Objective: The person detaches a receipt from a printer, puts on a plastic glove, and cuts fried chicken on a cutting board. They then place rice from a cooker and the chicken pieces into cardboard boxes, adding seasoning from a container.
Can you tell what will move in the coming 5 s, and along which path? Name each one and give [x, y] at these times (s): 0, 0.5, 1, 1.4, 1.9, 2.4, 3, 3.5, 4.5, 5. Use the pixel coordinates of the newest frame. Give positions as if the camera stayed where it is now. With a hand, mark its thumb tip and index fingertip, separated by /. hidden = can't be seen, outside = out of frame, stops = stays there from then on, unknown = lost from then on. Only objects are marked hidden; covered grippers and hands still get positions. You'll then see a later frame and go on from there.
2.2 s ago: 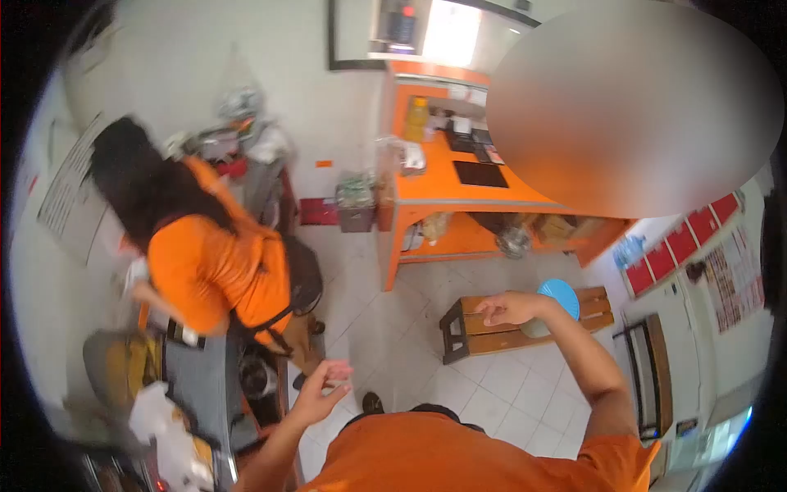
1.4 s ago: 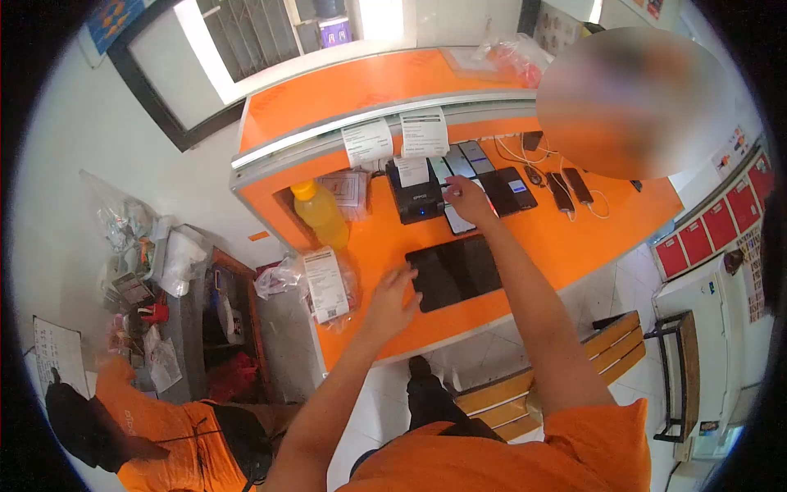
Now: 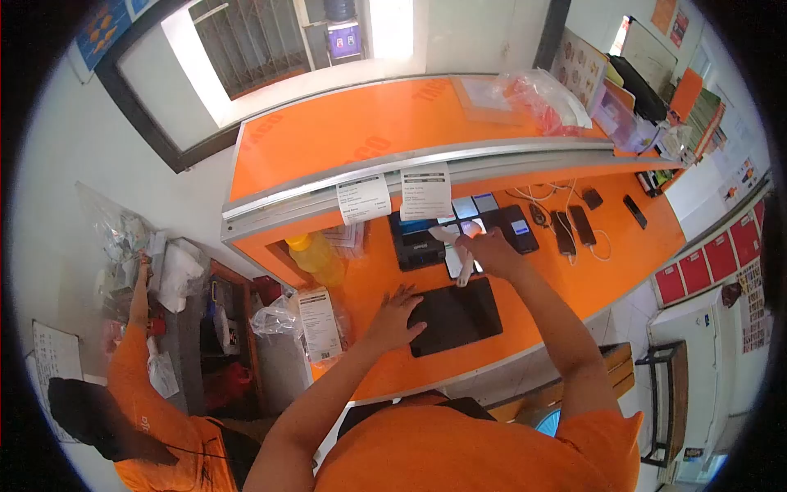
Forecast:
long white receipt with QR code: [457, 252] [462, 255] [392, 334] [331, 350] [345, 362] [408, 376] [407, 376] [395, 371] [479, 186] [467, 182]
short white receipt slip: hidden hidden hidden hidden hidden hidden hidden hidden [315, 394] [319, 433]
left hand: [422, 327]/[419, 298] [394, 352]/[392, 328] [387, 354]/[386, 339] [325, 348]/[339, 340] [336, 350]/[333, 329] [394, 367]/[399, 353] [404, 404]/[424, 391] [406, 398]/[409, 380] [323, 402]/[319, 396] [327, 439]/[321, 434]
right hand: [474, 259]/[462, 245] [480, 267]/[470, 255] [410, 343]/[415, 292] [364, 371]/[371, 348] [373, 375]/[379, 370] [421, 391]/[423, 393] [418, 397]/[410, 400] [415, 394]/[419, 391] [489, 178]/[485, 160] [471, 193]/[480, 164]

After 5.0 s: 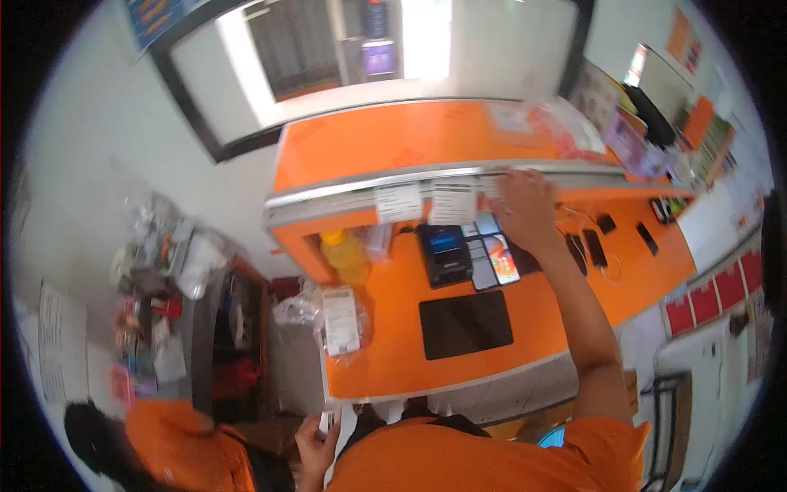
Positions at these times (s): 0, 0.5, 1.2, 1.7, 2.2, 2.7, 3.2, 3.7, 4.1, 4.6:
long white receipt with QR code: [491, 191] [393, 377] hidden hidden hidden hidden hidden hidden hidden hidden
short white receipt slip: [328, 421] outside hidden hidden hidden hidden hidden hidden hidden hidden
left hand: [335, 428]/[330, 423] outside unknown
right hand: [493, 204]/[503, 179] [298, 477]/[276, 452] unknown

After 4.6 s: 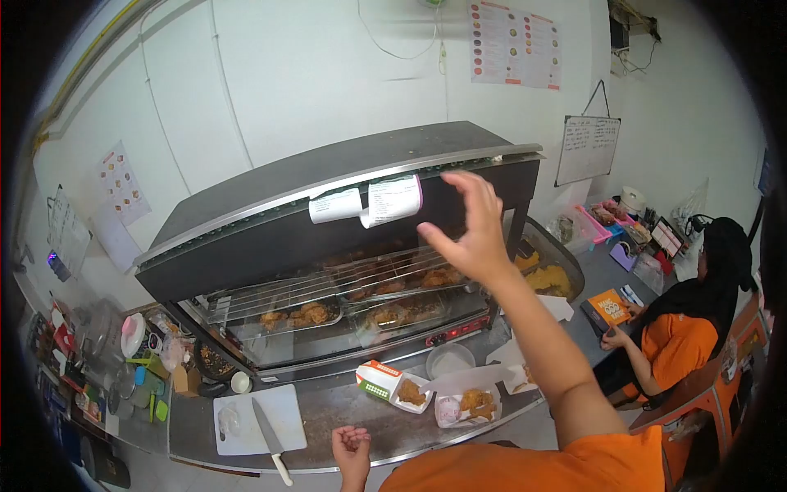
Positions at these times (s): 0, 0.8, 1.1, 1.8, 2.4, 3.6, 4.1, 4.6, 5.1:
white printed order receipt: [392, 199] [392, 199] [392, 199] [392, 199] [392, 199] [455, 391] [443, 392] [441, 392] [416, 397]
left hand: [367, 436]/[353, 429] [370, 438]/[356, 432] [368, 439]/[354, 433] [368, 434]/[355, 426] [358, 434]/[346, 432] [441, 416]/[445, 390] [412, 424]/[426, 390] [414, 425]/[425, 391] [391, 423]/[399, 398]
right hand: [421, 235]/[442, 186] [418, 223]/[435, 192] [420, 233]/[438, 194] [421, 236]/[439, 196] [462, 292]/[482, 249] [462, 411]/[469, 378] [451, 419]/[454, 391] [450, 422]/[449, 398] [513, 415]/[517, 398]

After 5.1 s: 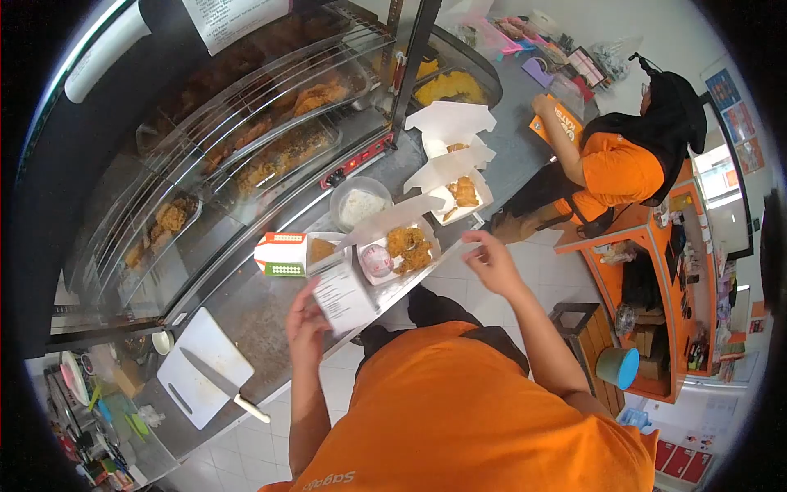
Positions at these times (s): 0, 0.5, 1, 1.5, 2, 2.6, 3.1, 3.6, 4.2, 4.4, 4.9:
white printed order receipt: [343, 296] [408, 249] [504, 165] [517, 153] [486, 181] [439, 212] [441, 223] [422, 255] [431, 267] [423, 274] [378, 307]
white meal box with rice and chicken: [455, 194] [452, 196] [506, 187] [516, 137] [522, 134] stops
white meal box with rice and chicken: [449, 143] [449, 143] [449, 143] [449, 143] [457, 150] [480, 148] stops
white box with chicken pieces and pink-printed packet: [397, 252] [397, 252] [397, 252] [397, 252] [397, 252] [397, 252] [394, 254] [391, 256] [426, 212] [422, 183] [412, 170]
left hand: [323, 323]/[317, 281] [363, 298]/[342, 261] [454, 246]/[419, 208] [468, 228]/[433, 188] [439, 258]/[408, 218] [385, 291]/[348, 259] [389, 290]/[358, 255] [379, 322]/[345, 287] [400, 338]/[356, 296] [396, 342]/[352, 297] [371, 359]/[326, 317]
right hand: [465, 261]/[464, 238] [485, 185]/[487, 176] [535, 173]/[529, 166] [539, 134]/[540, 131] [480, 153]/[480, 154] [464, 201]/[465, 200] [442, 226]/[444, 227] [434, 240]/[432, 236] [457, 193]/[453, 188] [456, 170]/[454, 164] [390, 257]/[382, 245]

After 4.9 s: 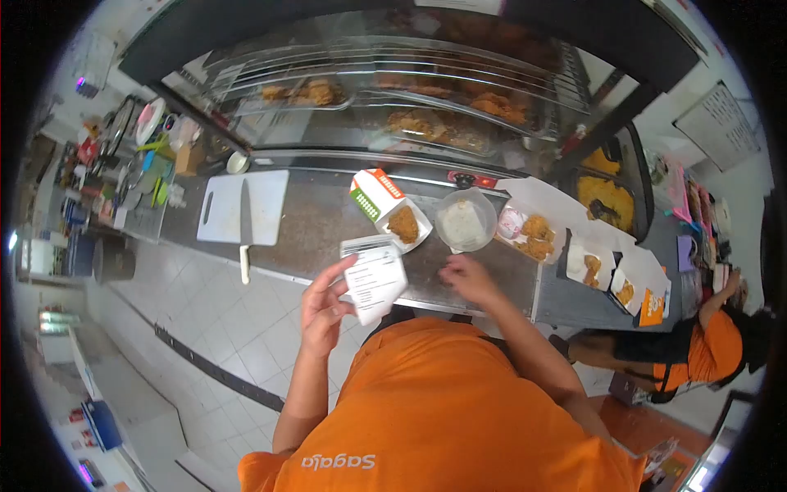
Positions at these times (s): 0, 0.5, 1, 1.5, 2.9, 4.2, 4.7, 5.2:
white printed order receipt: [374, 278] [323, 284] [444, 293] [479, 304] [478, 279] stops
small orange-and-green chicken box: [390, 210] [387, 236] [524, 263] [518, 255] [535, 260] stops
left hand: [343, 313]/[350, 257] [300, 313]/[300, 267] [439, 294]/[444, 271] [485, 294]/[487, 275] [437, 220]/[424, 197] outside [439, 2]/outside [462, 38]/outside
right hand: [443, 273]/[448, 259] [411, 261]/[417, 259] [525, 312]/[519, 303] [510, 298]/[507, 292] [528, 322]/[524, 322] [498, 298]/[504, 292] [491, 298]/[497, 291] [505, 308]/[510, 301]

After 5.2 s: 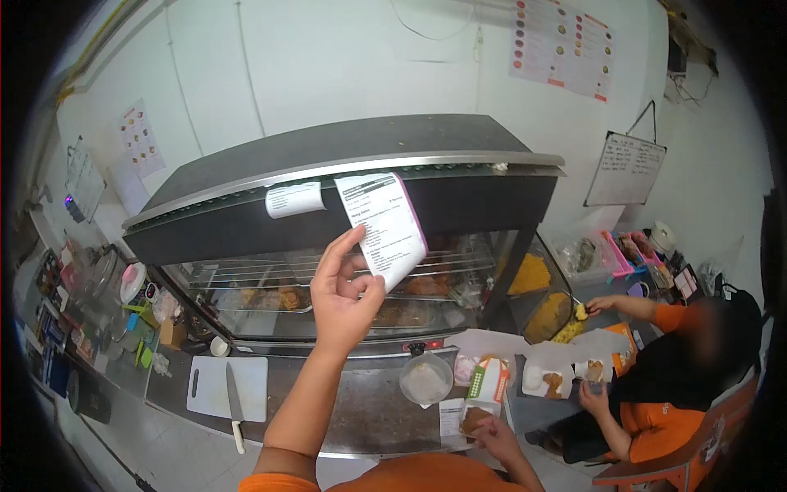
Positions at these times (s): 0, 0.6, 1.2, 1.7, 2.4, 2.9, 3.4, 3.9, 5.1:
white order receipt with pink edge: [382, 228] [521, 394] [558, 416] [550, 415] [552, 414] [552, 414] [552, 414] hidden hidden
brown cardboard box: [171, 333] [171, 333] [171, 333] [171, 333] [171, 333] [171, 333] [171, 333] [171, 333] [143, 388]
left hand: [376, 277]/[361, 227] [501, 418]/[517, 375] [548, 400]/[553, 392] [553, 400]/[554, 397] [464, 449]/[468, 443] outside outside [197, 490]/[197, 485] [116, 383]/[120, 375]
right hand: [476, 433]/[479, 426] [527, 403]/[530, 387] [560, 422]/[570, 417] [554, 415]/[564, 408] [530, 454]/[535, 452] [454, 475]/[458, 468] outside [224, 444]/[232, 440] [110, 378]/[109, 374]

